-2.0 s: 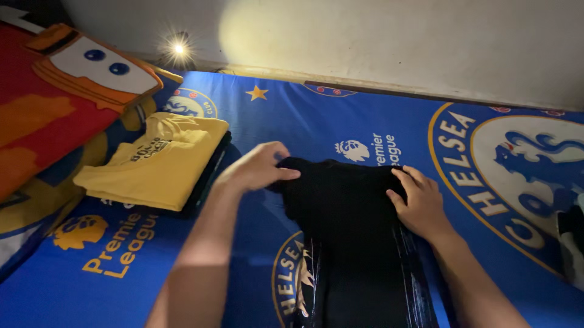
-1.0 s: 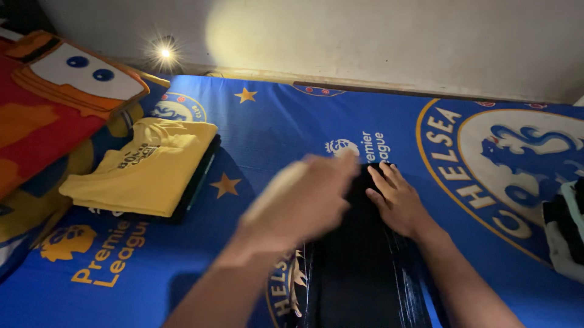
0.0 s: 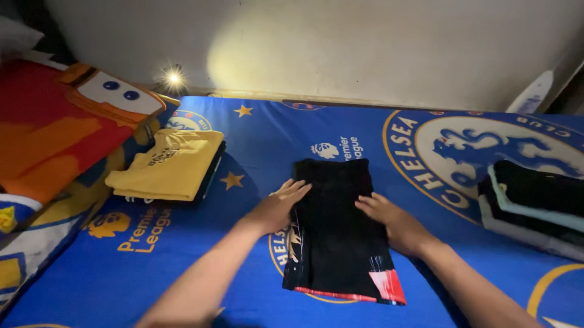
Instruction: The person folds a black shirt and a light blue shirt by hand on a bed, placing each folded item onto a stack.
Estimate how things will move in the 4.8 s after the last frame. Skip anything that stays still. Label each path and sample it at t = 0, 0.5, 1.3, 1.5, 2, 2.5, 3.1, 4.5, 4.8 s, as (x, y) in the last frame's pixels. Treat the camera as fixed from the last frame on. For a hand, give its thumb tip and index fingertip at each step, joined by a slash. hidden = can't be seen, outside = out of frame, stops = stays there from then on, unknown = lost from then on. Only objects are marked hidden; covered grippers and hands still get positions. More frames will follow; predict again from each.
black shirt with red and beige graphic: (339, 232) (339, 242) (337, 217) (333, 210) (334, 220) (330, 216) (336, 205) (336, 200) (335, 198)
left hand: (285, 215)/(309, 185) (291, 260)/(330, 237) (303, 217)/(311, 218) (305, 200)/(311, 211) (303, 193)/(290, 203) (309, 188)/(291, 178) (305, 174)/(286, 165) (294, 202)/(277, 212) (314, 185)/(298, 193)
right hand: (380, 232)/(355, 201) (380, 271)/(353, 241) (372, 234)/(360, 231) (376, 211)/(363, 219) (372, 201)/(376, 217) (348, 194)/(357, 178) (364, 178)/(366, 187) (380, 205)/(386, 209) (362, 192)/(380, 184)

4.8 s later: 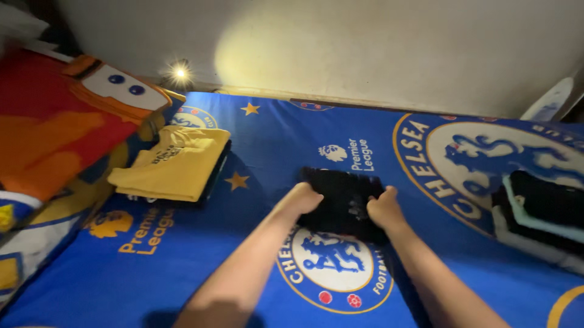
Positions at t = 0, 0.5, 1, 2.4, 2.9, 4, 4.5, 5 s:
black shirt with red and beige graphic: (343, 202) (350, 200) (327, 229) (344, 219) (340, 216) (160, 147) (152, 145) (157, 144)
left hand: (323, 188)/(306, 195) (325, 171)/(322, 154) (299, 205)/(292, 221) (310, 224)/(293, 239) (313, 197)/(319, 202) (137, 152)/(150, 138) (142, 152)/(154, 138) (140, 153)/(146, 140)
right hand: (371, 198)/(389, 190) (392, 206)/(416, 198) (373, 200)/(373, 210) (393, 197)/(398, 209) (369, 199)/(366, 210) (218, 123)/(219, 124) (239, 131)/(237, 135) (254, 160)/(252, 156)

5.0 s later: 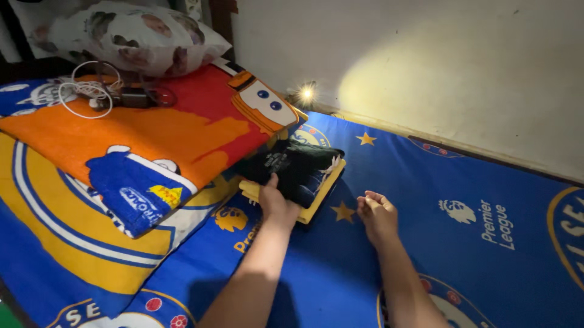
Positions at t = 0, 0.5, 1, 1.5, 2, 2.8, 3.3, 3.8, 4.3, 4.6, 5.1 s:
left hand: (273, 171)/(280, 159) (293, 170)/(290, 160) (280, 196)/(266, 202) (344, 180)/(341, 159) (346, 176)/(353, 164) (333, 162)/(332, 152) (335, 161)/(333, 149) (344, 174)/(350, 161) (349, 175)/(353, 164) (353, 169)/(358, 160) (343, 173)/(346, 159)
right hand: (369, 198)/(367, 193) (369, 196)/(365, 192) (370, 195)/(365, 190) (368, 192)/(365, 187) (342, 183)/(342, 173) (378, 187)/(371, 180) (361, 182)/(355, 174) (346, 179)/(345, 168) (350, 176)/(346, 166) (351, 178)/(351, 165) (341, 175)/(346, 164)

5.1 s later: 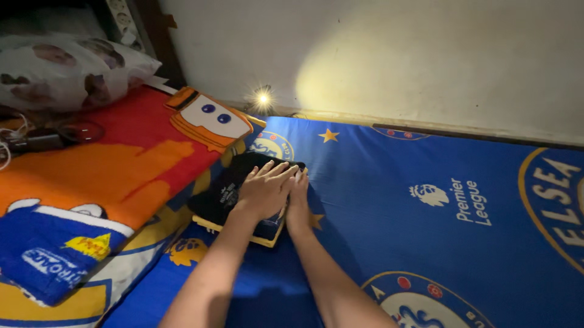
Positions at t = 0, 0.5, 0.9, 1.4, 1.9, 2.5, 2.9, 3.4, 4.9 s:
black shirt with teddy bear print: hidden hidden hidden outside outside outside outside (438, 263) (403, 288)
left hand: (291, 181)/(293, 166) (287, 181)/(289, 167) (291, 181)/(293, 165) (409, 225)/(398, 197) (492, 286)/(463, 246) outside (575, 282)/(561, 266) (411, 240)/(412, 236) (404, 219)/(404, 192)
right hand: (294, 182)/(300, 168) (292, 180)/(296, 170) (299, 180)/(302, 169) (497, 249)/(506, 226) outside outside outside (453, 287)/(447, 275) outside

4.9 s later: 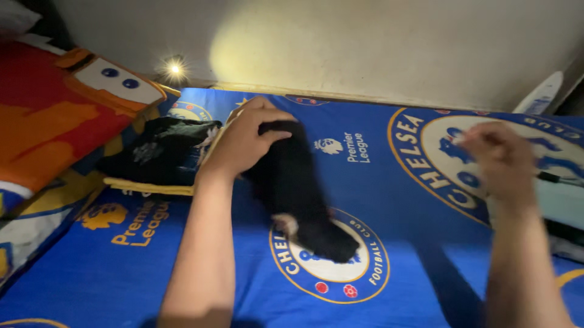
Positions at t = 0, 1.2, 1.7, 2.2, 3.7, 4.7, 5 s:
black shirt with teddy bear print: (290, 187) (363, 160) (367, 171) (359, 172) (362, 152) (338, 215) (336, 215)
left hand: (287, 136)/(285, 117) (295, 116)/(298, 101) (251, 115)/(268, 85) (261, 112)/(272, 92) (198, 47)/(218, 22) (263, 214)/(227, 222) (266, 188)/(250, 188)
right hand: (462, 132)/(459, 136) (448, 128)/(443, 104) (494, 123)/(497, 107) (458, 139)/(477, 132) (504, 99)/(489, 93) (421, 223)/(440, 229) (402, 213)/(409, 217)

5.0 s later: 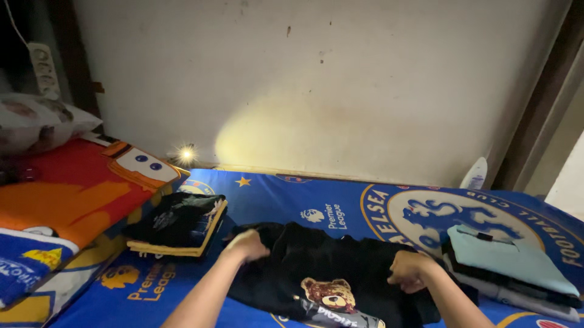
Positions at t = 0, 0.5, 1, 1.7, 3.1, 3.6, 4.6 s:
black shirt with teddy bear print: (328, 278) (338, 242) (339, 242) (342, 204) (329, 256) (343, 250) (363, 202)
left hand: (269, 251)/(256, 251) (251, 181)/(248, 180) (255, 202)/(245, 173) (240, 135)/(225, 116) (299, 181)/(303, 160) (357, 173)/(346, 200) (254, 124)/(250, 127)
right hand: (386, 277)/(393, 281) (435, 208)/(426, 222) (426, 220)/(426, 224) (470, 161)/(474, 168) (372, 188)/(364, 174) (354, 178)/(356, 189) (484, 154)/(485, 158)

